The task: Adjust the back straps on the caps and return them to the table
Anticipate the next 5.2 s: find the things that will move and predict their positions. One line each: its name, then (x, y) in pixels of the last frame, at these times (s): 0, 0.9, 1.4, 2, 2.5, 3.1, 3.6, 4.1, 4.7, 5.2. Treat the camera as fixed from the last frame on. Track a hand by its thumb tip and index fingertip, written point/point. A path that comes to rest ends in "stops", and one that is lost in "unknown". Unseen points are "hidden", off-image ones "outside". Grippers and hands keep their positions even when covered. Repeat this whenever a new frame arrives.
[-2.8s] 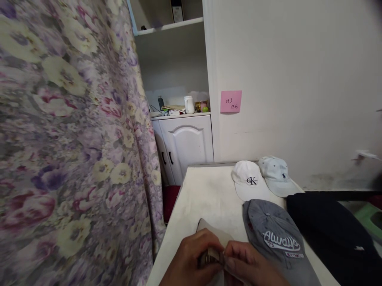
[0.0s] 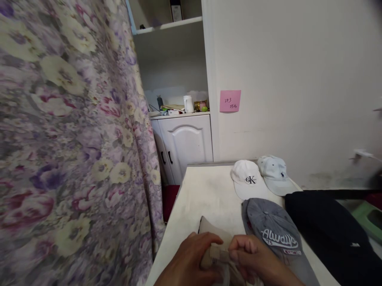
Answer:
beige baseball cap: (221, 261) (217, 255) (216, 256) (218, 256) (219, 256) (220, 258) (224, 254) (227, 255) (226, 258) (225, 259)
left hand: (215, 281)/(223, 247) (211, 259)/(214, 248) (209, 255)/(214, 246) (209, 248)/(213, 248) (214, 241)/(209, 256) (214, 244)/(212, 252) (216, 249)/(221, 237) (221, 250)/(227, 242) (217, 248)/(224, 241) (218, 253)/(225, 246)
right hand: (228, 252)/(234, 263) (220, 250)/(214, 243) (222, 253)/(223, 244) (223, 251)/(219, 241) (223, 250)/(220, 240) (224, 251)/(218, 244) (234, 243)/(231, 234) (237, 242)/(233, 234) (229, 246)/(224, 242) (225, 238)/(230, 246)

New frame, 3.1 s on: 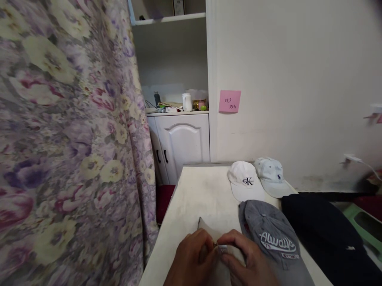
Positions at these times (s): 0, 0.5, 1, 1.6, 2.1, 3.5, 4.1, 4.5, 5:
beige baseball cap: (221, 264) (225, 260) (228, 261) (227, 264) (226, 266) (227, 267) stops
left hand: (214, 249)/(212, 257) (216, 254)/(222, 241) (221, 255)/(228, 246) (217, 253)/(224, 246) (218, 259)/(226, 251) (212, 253)/(224, 251) (212, 251)/(220, 255) (213, 251)/(221, 252) (217, 263)/(222, 255)
right hand: (224, 257)/(219, 249) (236, 248)/(232, 238) (240, 248)/(235, 238) (230, 252)/(226, 247) (227, 243)/(232, 251) unknown

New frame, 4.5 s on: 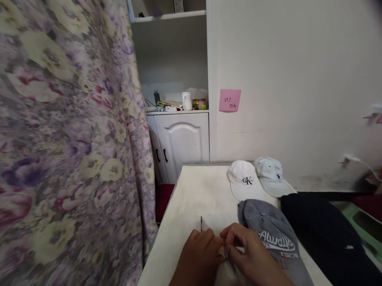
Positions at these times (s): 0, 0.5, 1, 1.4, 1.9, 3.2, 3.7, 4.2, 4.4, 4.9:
beige baseball cap: (224, 269) (226, 267) (224, 266) (225, 265) (223, 265) (221, 256) (220, 258) (222, 264) (222, 264) (217, 264)
left hand: (213, 250)/(221, 250) (218, 261)/(223, 254) (213, 259)/(226, 247) (217, 250)/(225, 249) (216, 253)/(225, 252) (211, 255)/(217, 249) (215, 267)/(221, 266) (214, 252)/(217, 255) (217, 251)/(219, 254) (220, 254)/(224, 262)
right hand: (226, 245)/(229, 252) (224, 250)/(225, 244) (225, 261)/(228, 250) (223, 244)/(226, 246) (222, 258)/(226, 253) unknown

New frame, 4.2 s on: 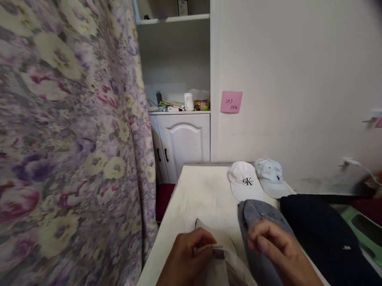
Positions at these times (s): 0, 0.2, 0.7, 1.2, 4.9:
left hand: (214, 249)/(217, 252) (218, 248)/(220, 251) (221, 251)/(224, 259) (211, 241)/(208, 252) (170, 225)/(168, 214)
right hand: (259, 243)/(255, 252) (242, 251)/(233, 249) (227, 253)/(235, 273) outside/(242, 277) unknown

